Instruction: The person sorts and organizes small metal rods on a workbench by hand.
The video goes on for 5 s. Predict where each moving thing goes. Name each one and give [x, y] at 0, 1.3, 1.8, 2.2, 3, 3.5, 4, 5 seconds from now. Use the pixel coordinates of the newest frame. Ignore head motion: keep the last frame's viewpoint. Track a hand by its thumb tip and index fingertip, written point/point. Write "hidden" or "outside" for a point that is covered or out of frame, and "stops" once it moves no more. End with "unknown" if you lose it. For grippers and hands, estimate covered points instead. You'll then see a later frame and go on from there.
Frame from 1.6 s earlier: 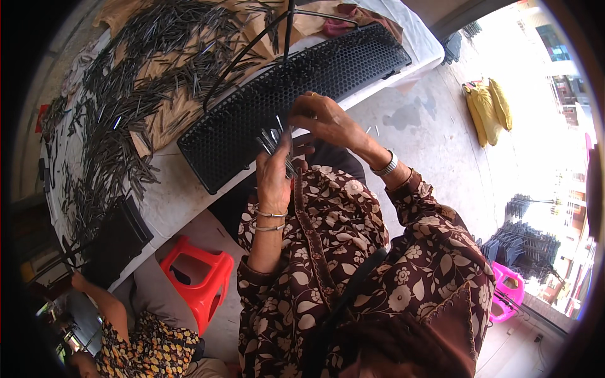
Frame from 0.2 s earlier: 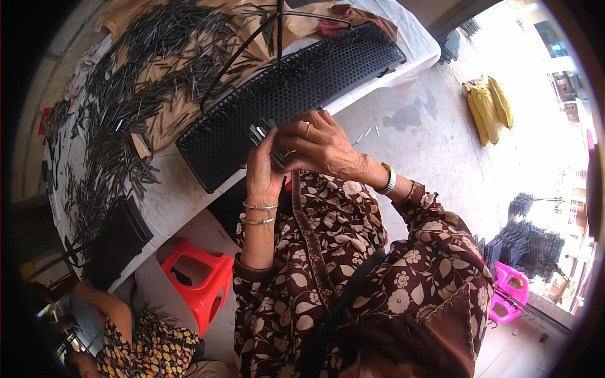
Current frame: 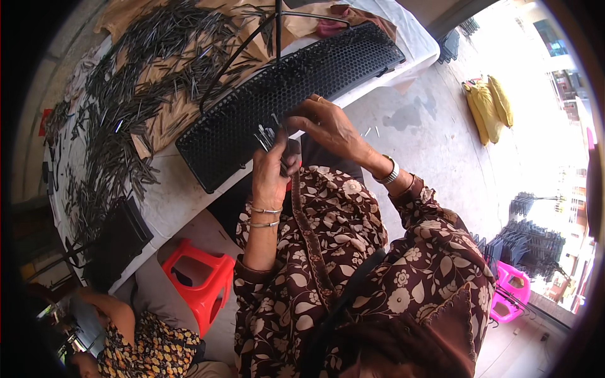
bundle of thin metal rods: [271, 145] [282, 153] [283, 147] [280, 148] [279, 151] [276, 150] [274, 149] [281, 150]
right hand: [293, 130]/[290, 119] [300, 80]/[302, 75] [295, 75]/[297, 69] [294, 73]/[297, 68] [291, 77]/[292, 72] [290, 80]/[286, 73] [290, 84]/[283, 75] [288, 131]/[287, 133]

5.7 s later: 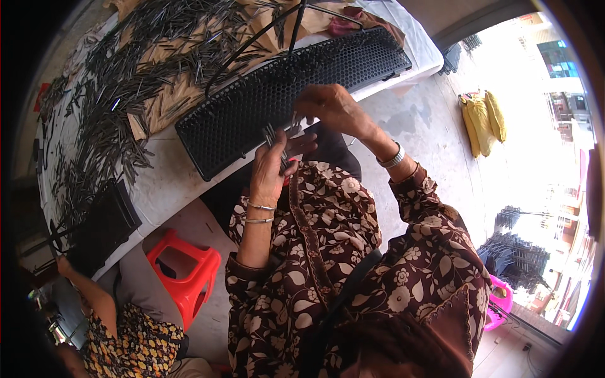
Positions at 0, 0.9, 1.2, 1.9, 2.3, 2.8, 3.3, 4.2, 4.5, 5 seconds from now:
left hand: [286, 127]/[304, 131] [275, 132]/[290, 135] [273, 131]/[289, 134] [272, 131]/[287, 130] [274, 131]/[288, 129] [284, 133]/[296, 130] [277, 130]/[289, 128] [274, 130]/[289, 130] [278, 128]/[291, 125] [281, 130]/[293, 128]
right hand: [300, 109]/[296, 108] [285, 72]/[285, 68] [275, 74]/[278, 68] [271, 75]/[274, 68] [274, 83]/[278, 70] [291, 99]/[290, 95] [294, 76]/[294, 69] [294, 77]/[297, 73] [281, 75]/[284, 69] [279, 73]/[284, 68]

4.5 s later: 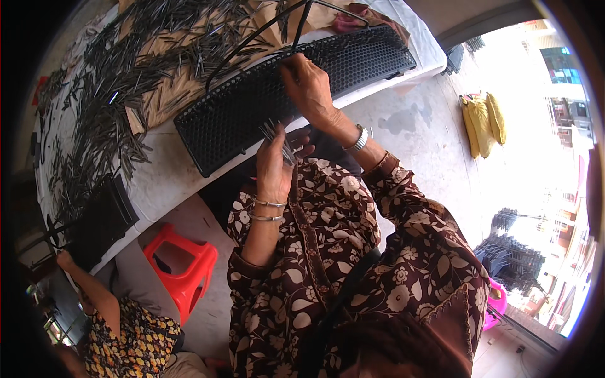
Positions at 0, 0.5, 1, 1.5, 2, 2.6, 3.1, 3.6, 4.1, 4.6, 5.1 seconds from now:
left hand: [279, 124]/[292, 121] [282, 126]/[293, 124] [282, 127]/[292, 125] [279, 127]/[291, 129] [278, 126]/[292, 125] [266, 118]/[287, 116] [280, 121]/[293, 136] [291, 123]/[305, 133] [278, 121]/[292, 129] [274, 129]/[287, 132] [277, 127]/[292, 129]
right hand: [283, 70]/[287, 64] [281, 68]/[286, 63] [278, 65]/[284, 61] [273, 70]/[278, 65] [278, 95]/[277, 86] [285, 130]/[282, 120] [288, 118]/[286, 111] [291, 114]/[287, 116] [296, 77]/[293, 74] [289, 73]/[289, 69] [283, 88]/[282, 76]

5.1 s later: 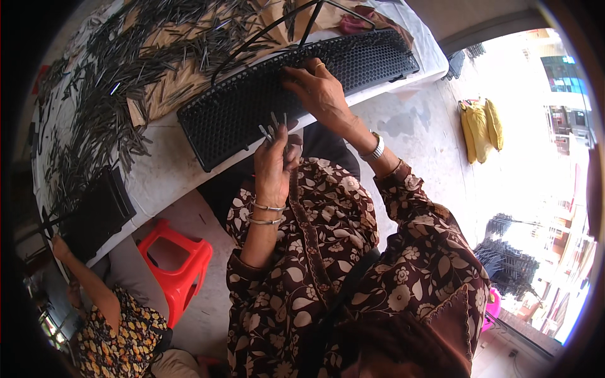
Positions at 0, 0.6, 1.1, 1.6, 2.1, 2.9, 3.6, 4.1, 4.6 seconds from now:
bundle of thin metal rods: [275, 131] [279, 131] [276, 132] [275, 140] [272, 131] [272, 131] [264, 142] [269, 138] [272, 136]
left hand: [281, 125]/[295, 127] [288, 124]/[297, 131] [285, 122]/[297, 121] [278, 119]/[294, 119] [283, 121]/[293, 126] [279, 123]/[291, 139] [268, 132]/[285, 139] [273, 128]/[288, 127] [272, 127]/[287, 126]
right hand: [288, 86]/[287, 74] [307, 69]/[311, 65] [295, 94]/[294, 84] [291, 111]/[288, 99] [289, 112]/[289, 106] [286, 91]/[286, 90] [276, 67]/[281, 62] [275, 83]/[278, 72] [284, 112]/[284, 109]

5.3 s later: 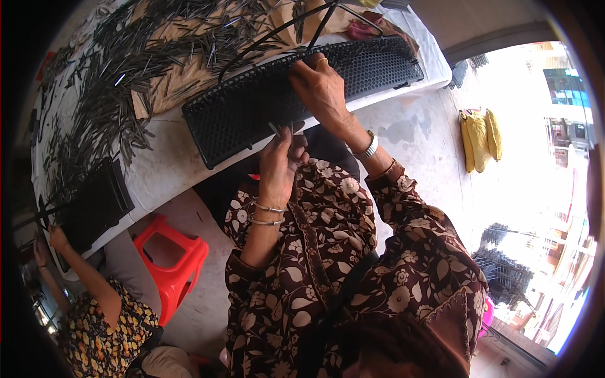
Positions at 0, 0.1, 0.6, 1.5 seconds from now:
right hand: [295, 78]/[298, 72] [292, 78]/[293, 70] [295, 126]/[291, 117] [303, 86]/[298, 77]

